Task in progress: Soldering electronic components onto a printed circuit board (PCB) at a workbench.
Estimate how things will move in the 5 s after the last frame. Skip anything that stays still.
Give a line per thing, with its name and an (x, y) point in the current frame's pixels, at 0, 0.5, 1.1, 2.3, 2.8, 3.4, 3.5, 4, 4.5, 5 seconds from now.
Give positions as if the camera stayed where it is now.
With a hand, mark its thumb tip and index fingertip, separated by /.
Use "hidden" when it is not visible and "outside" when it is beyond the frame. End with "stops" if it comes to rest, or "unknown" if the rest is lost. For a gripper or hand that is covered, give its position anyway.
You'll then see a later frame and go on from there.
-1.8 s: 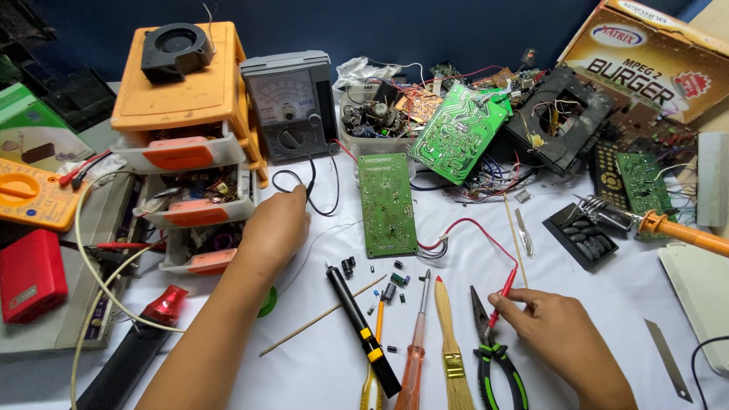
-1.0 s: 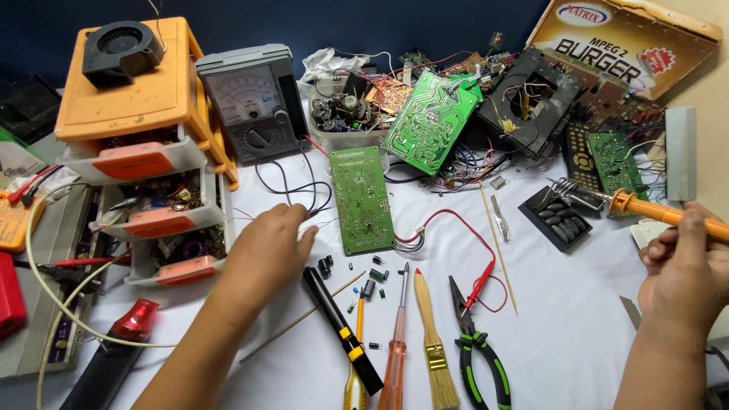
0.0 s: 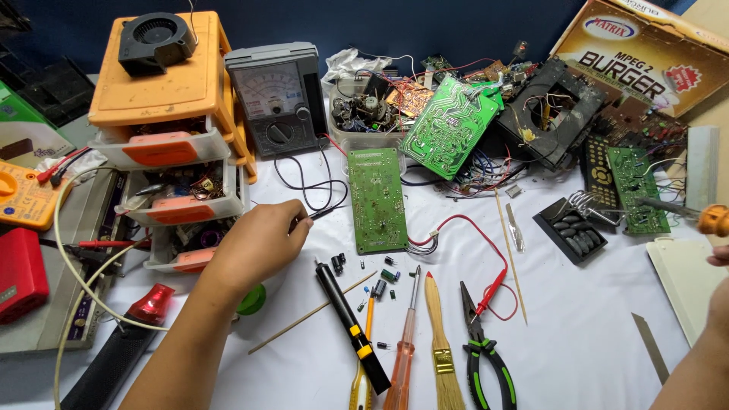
orange soldering iron: (646, 187) (641, 168) (467, 186) (446, 196) stops
thin solder wire: (313, 216) (328, 181) (345, 178) stops
left hand: (304, 224)/(301, 229) (328, 179)/(328, 179) (340, 178)/(337, 179) (342, 181)/(342, 182) (338, 179)/(339, 178) stops

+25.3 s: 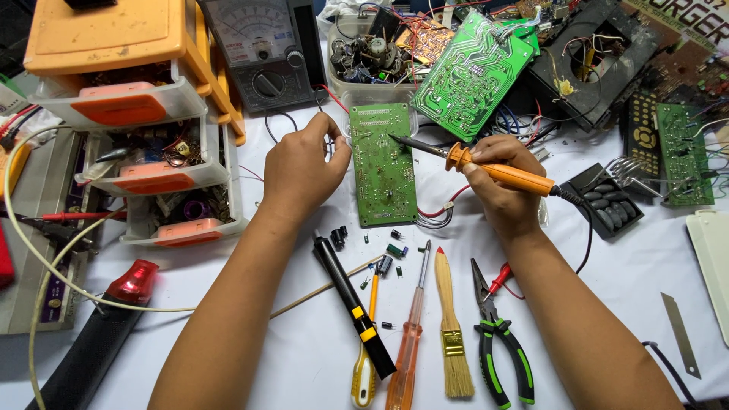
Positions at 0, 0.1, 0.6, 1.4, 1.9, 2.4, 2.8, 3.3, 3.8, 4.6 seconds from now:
orange soldering iron: (470, 162) (471, 162) (470, 163) (477, 162) (524, 110) (597, 36) (501, 120) (482, 134) (475, 138) (471, 140)
right hand: (467, 163)/(479, 161) (467, 163)/(479, 162) (467, 163)/(480, 162) (477, 158)/(489, 157) (520, 119)/(541, 107) (607, 45)/(624, 37) (505, 117)/(534, 108) (485, 131)/(514, 123) (477, 137)/(507, 129) (474, 137)/(503, 130)

